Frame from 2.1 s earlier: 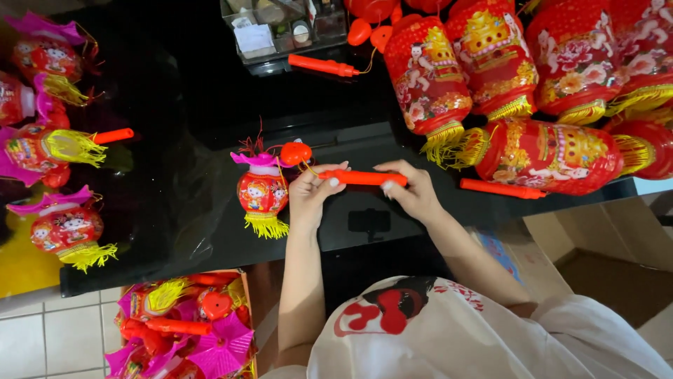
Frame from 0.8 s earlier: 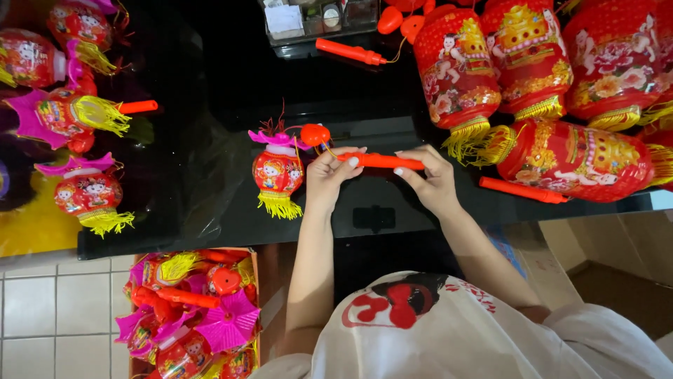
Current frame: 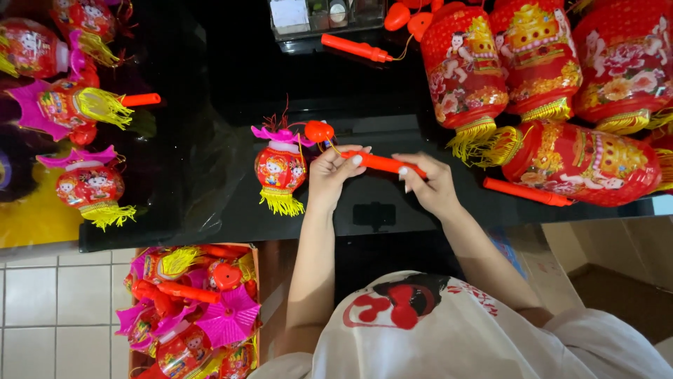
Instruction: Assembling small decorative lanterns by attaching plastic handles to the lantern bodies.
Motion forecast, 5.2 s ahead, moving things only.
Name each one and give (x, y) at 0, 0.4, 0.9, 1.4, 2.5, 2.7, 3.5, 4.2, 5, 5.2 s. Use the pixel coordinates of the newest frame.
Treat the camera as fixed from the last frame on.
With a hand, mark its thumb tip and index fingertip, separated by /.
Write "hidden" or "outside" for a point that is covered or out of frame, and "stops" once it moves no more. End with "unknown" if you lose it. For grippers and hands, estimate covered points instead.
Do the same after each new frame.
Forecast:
small red lantern with pink top and yellow tassel: (280, 167) (280, 167) (254, 161) (227, 160) (240, 158) (240, 159) (251, 150) (256, 142) (254, 135) (254, 134)
red plastic handle tube: (391, 165) (385, 167) (352, 147) (320, 145) (346, 145) (371, 115) (357, 120) (370, 127) stops
red plastic handle cap with cord: (349, 156) (350, 156) (333, 156) (306, 167) (329, 155) (324, 137) (331, 103) (342, 111) (345, 114) (345, 116)
left hand: (361, 156)/(361, 145) (362, 157)/(361, 145) (357, 152)/(348, 149) (326, 155)/(312, 165) (327, 151)/(336, 151) (328, 136)/(332, 135) (338, 106)/(333, 98) (351, 116)/(340, 106) (354, 123)/(348, 110) (355, 124)/(349, 111)
right hand: (402, 169)/(395, 157) (402, 169)/(394, 150) (359, 169)/(371, 144) (336, 136)/(328, 113) (343, 144)/(337, 129) (369, 111)/(357, 109) (355, 124)/(355, 110) (364, 131)/(369, 121) (370, 139)/(376, 126) (367, 133)/(372, 123)

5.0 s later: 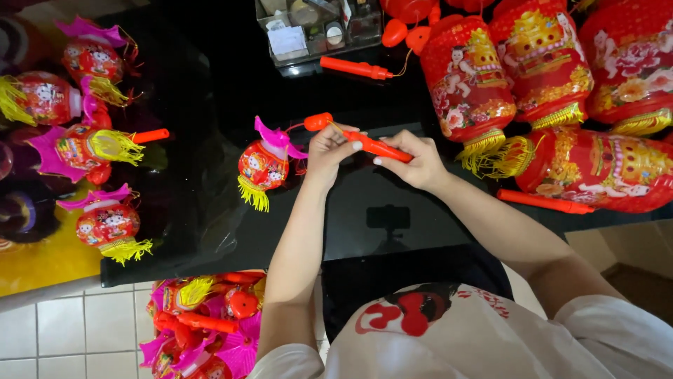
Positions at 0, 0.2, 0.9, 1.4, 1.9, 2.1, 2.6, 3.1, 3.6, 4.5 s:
small red lantern with pink top and yellow tassel: (264, 164) (264, 163) (262, 134) (262, 139) (264, 141) (264, 140) (269, 140) (271, 137) stops
red plastic handle tube: (385, 151) (382, 152) (389, 139) (388, 146) (390, 156) (389, 159) (400, 170) (390, 155) (394, 160) (389, 149)
red plastic handle cap with cord: (352, 137) (352, 139) (351, 133) (355, 135) (360, 149) (361, 150) (362, 158) (359, 146) (360, 150) (355, 141)
left hand: (362, 145)/(355, 133) (363, 146)/(356, 133) (360, 140)/(355, 124) (365, 143)/(357, 128) (372, 155)/(362, 140) (374, 159)/(365, 144) (372, 171)/(369, 150) (376, 161)/(370, 141) (376, 166)/(373, 143) (371, 155)/(364, 134)
right hand: (379, 161)/(384, 147) (376, 156)/(380, 146) (392, 143)/(387, 143) (378, 149)/(375, 136) (385, 153)/(378, 154) (388, 155)/(381, 157) (390, 163)/(384, 172) (383, 162)/(385, 154) (389, 157)/(387, 162) (379, 154)/(382, 146)

